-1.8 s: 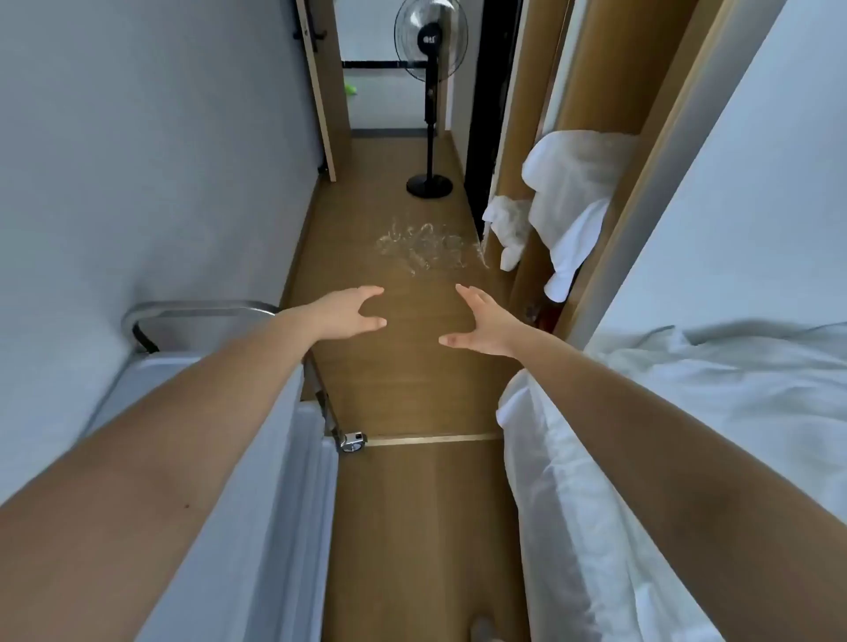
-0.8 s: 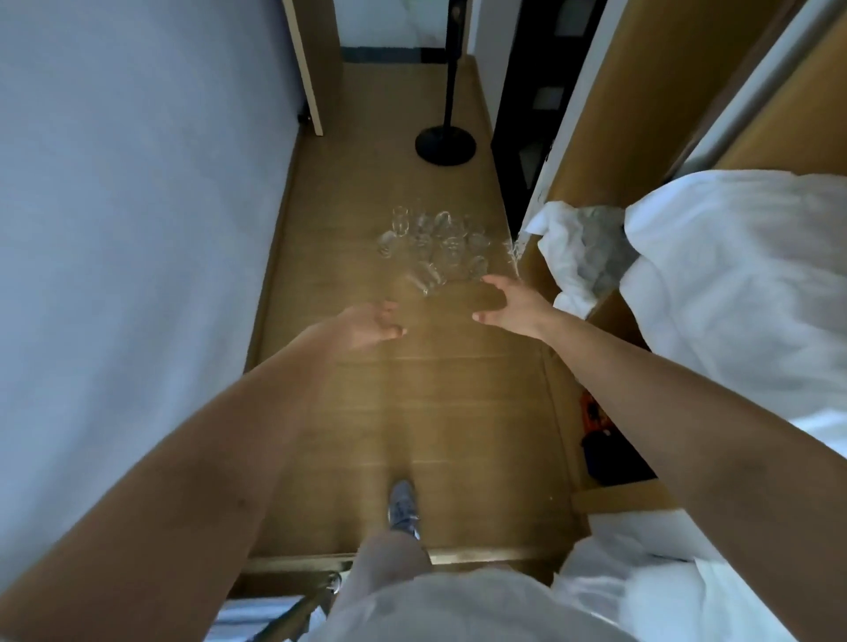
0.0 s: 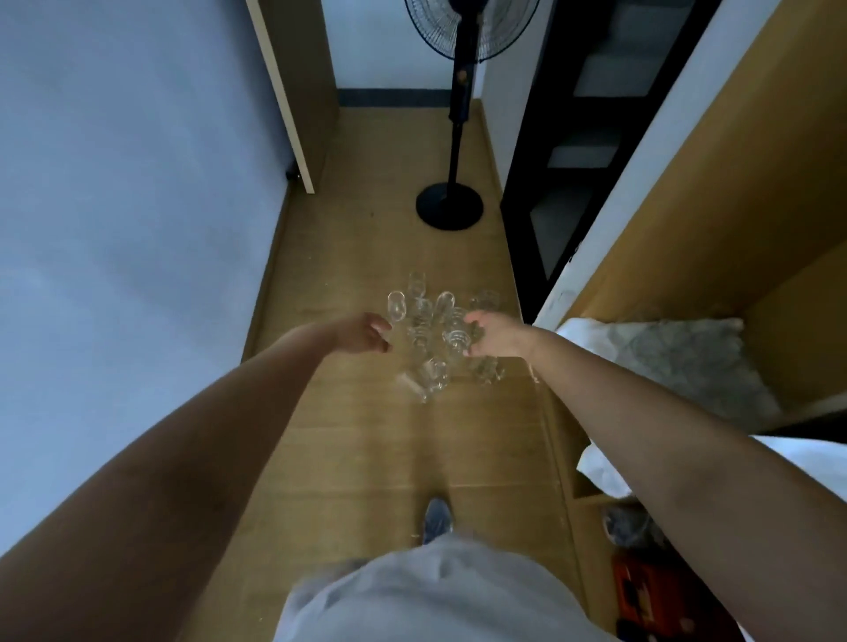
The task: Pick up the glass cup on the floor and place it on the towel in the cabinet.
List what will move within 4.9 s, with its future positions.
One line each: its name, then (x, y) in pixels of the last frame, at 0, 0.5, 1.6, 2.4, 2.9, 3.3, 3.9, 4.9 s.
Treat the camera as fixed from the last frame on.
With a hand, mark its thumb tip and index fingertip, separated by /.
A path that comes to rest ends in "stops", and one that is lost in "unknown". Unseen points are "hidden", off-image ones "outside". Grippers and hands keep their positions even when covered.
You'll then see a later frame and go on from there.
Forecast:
clear glass mug with handle: hidden hidden (750, 397) (750, 397) (750, 397) (750, 397) (750, 397) (737, 413)
left hand: (389, 348)/(389, 328) (450, 255)/(457, 251) (690, 308)/(694, 312) (737, 337)/(741, 341) (718, 373)/(727, 373) (701, 392)/(704, 390) (704, 401)/(698, 399) (721, 372)/(703, 369)
right hand: (466, 353)/(465, 315) (510, 280)/(520, 257) (725, 337)/(763, 350) (759, 357)/(786, 375) (735, 393)/(748, 402) (698, 406)/(714, 412) (706, 409)/(707, 412) (729, 393)/(722, 403)

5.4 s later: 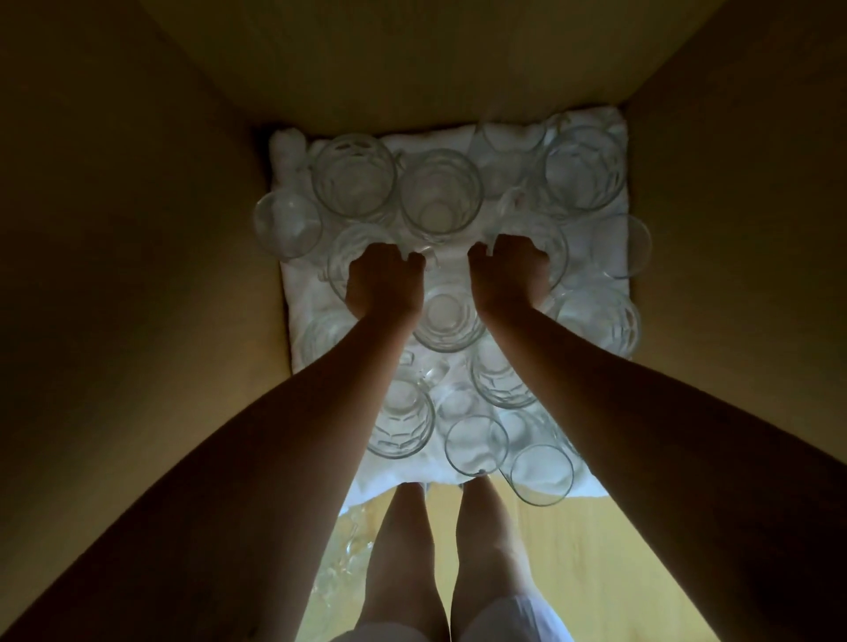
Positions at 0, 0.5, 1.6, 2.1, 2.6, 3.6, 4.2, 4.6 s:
clear glass mug with handle: (368, 259) (356, 258) (269, 260) outside hidden hidden hidden hidden
clear glass mug with handle: (525, 253) (532, 243) (646, 192) hidden hidden hidden hidden hidden
left hand: (405, 245)/(391, 259) (391, 245)/(385, 271) (329, 272)/(339, 338) (64, 129)/(122, 197) unknown
right hand: (488, 237)/(491, 255) (487, 230)/(492, 250) (528, 186)/(527, 226) unknown

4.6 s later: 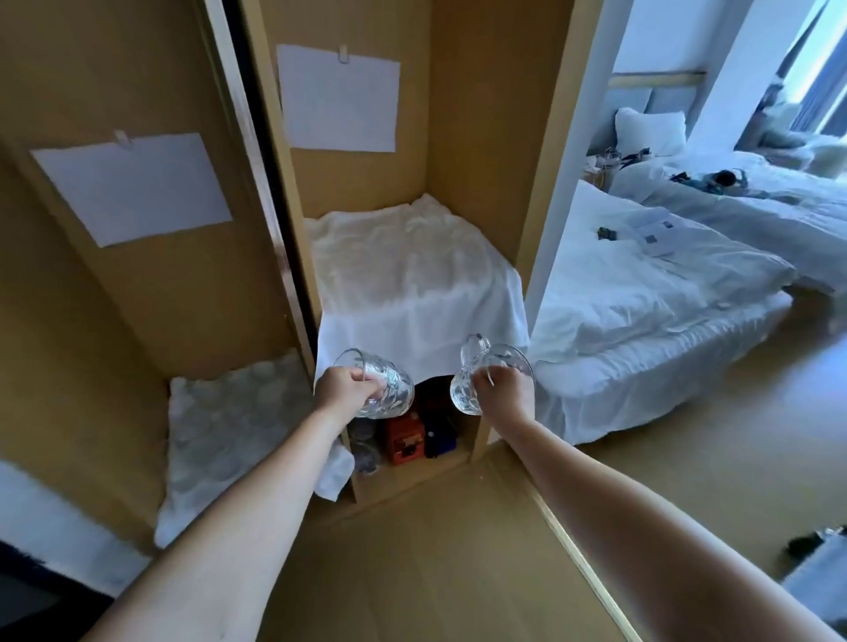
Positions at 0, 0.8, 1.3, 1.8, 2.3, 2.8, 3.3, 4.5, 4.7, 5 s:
clear glass mug with handle: (377, 384) (392, 272) (381, 256) (369, 242) stops
clear glass mug with handle: (490, 377) (485, 260) (439, 234) (424, 216) (418, 218) (396, 217) (351, 167) (327, 210) (322, 213) (313, 215)
left hand: (386, 385)/(382, 392) (401, 264)/(396, 268) (384, 252)/(385, 246) (376, 238)/(371, 237) (388, 248)/(384, 244) (369, 240)/(358, 240) (366, 193)/(334, 165) (328, 196)/(301, 189) (316, 215)/(298, 215) (314, 257)/(310, 244)
right hand: (484, 371)/(484, 390) (481, 255)/(479, 270) (433, 232)/(436, 247) (414, 218)/(416, 230) (413, 215)/(414, 221) (383, 203)/(386, 212) (360, 155)/(363, 167) (333, 224)/(318, 211) (327, 219)/(315, 201) (319, 219)/(305, 202)

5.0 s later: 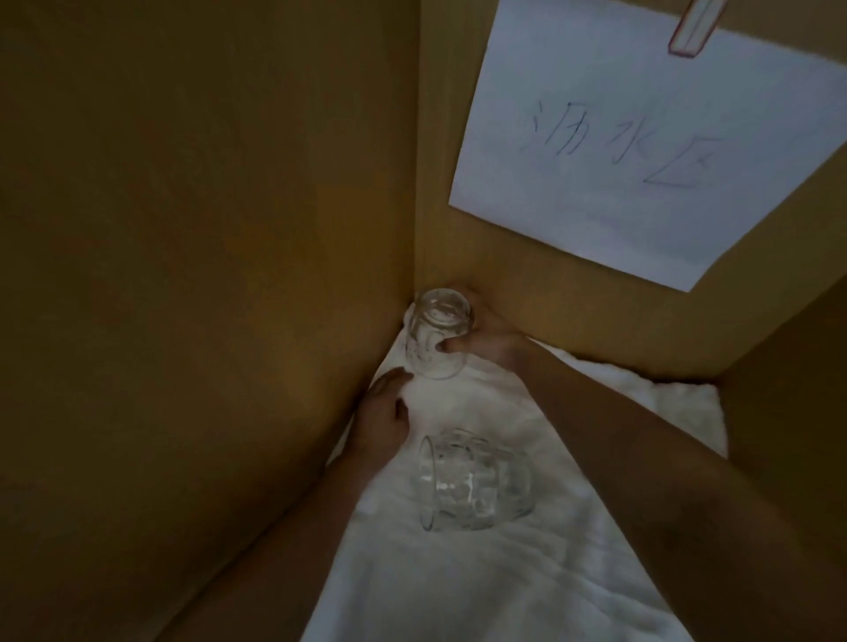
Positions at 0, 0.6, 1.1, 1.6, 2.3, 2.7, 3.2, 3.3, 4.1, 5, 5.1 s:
clear glass mug with handle: (474, 482) (474, 482) (474, 482) (455, 476) (495, 459) (493, 452) (508, 415) (503, 419) (508, 367) (501, 352) (502, 350)
left hand: (395, 403)/(407, 373) (394, 408)/(410, 382) (393, 413)/(404, 400) (419, 452)/(431, 433) (508, 505)/(465, 410) (503, 494)/(478, 437) (492, 430)/(448, 385) (493, 451)/(453, 379) (540, 400)/(478, 349) (507, 396)/(463, 347) (512, 392)/(466, 355)
right hand: (435, 352)/(446, 297) (433, 340)/(447, 278) (416, 405)/(429, 342) (418, 512)/(439, 425) (532, 446)/(541, 419) (509, 491)/(532, 447) (501, 438)/(539, 387) (495, 448)/(513, 361) (546, 449)/(567, 419) (533, 416)/(561, 393) (535, 416)/(562, 394)

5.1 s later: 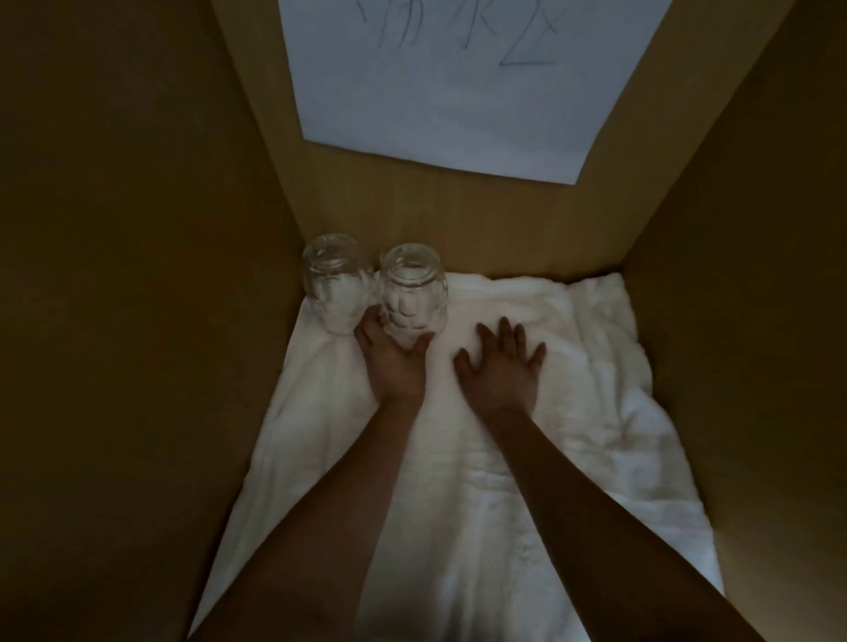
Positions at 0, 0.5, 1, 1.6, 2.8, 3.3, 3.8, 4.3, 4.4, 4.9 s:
clear glass mug with handle: hidden hidden hidden hidden (161, 483) (161, 483) (161, 483) (160, 478) (155, 471) (74, 463)
clear glass mug with handle: hidden hidden hidden hidden (215, 474) (215, 474) (215, 474) (218, 472) (213, 469) (141, 469)
left hand: (434, 332)/(379, 306) (415, 368)/(382, 340) (345, 533)/(336, 486) outside outside (115, 480)/(122, 456) (173, 474)/(172, 457) (169, 458)/(176, 451) (163, 449)/(169, 443) (89, 432)/(103, 428)
right hand: (461, 349)/(484, 320) (458, 364)/(466, 337) (360, 488)/(358, 444) outside (38, 579)/(73, 525) (161, 465)/(184, 439) (235, 459)/(246, 442) (242, 451)/(246, 444) (237, 448)/(240, 442) (188, 442)/(194, 435)

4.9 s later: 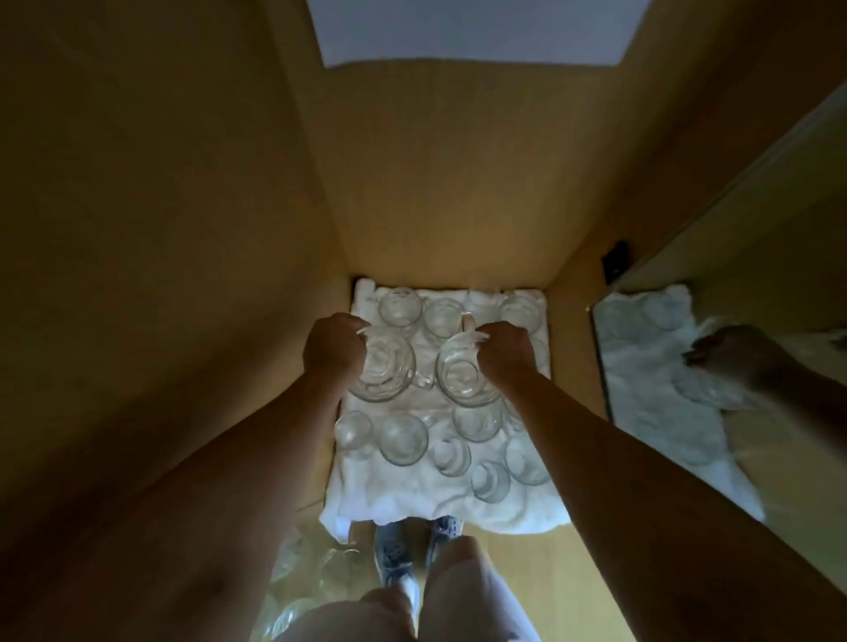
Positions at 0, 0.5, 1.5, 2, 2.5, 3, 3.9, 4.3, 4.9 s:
clear glass mug with handle: (380, 363) (385, 532) outside outside outside outside outside outside outside
clear glass mug with handle: (470, 368) (546, 521) outside outside outside outside outside outside outside
left hand: (358, 331)/(364, 327) (374, 455)/(384, 435) outside outside outside outside outside outside outside
right hand: (487, 340)/(477, 333) (554, 453)/(540, 432) outside outside outside outside outside outside outside

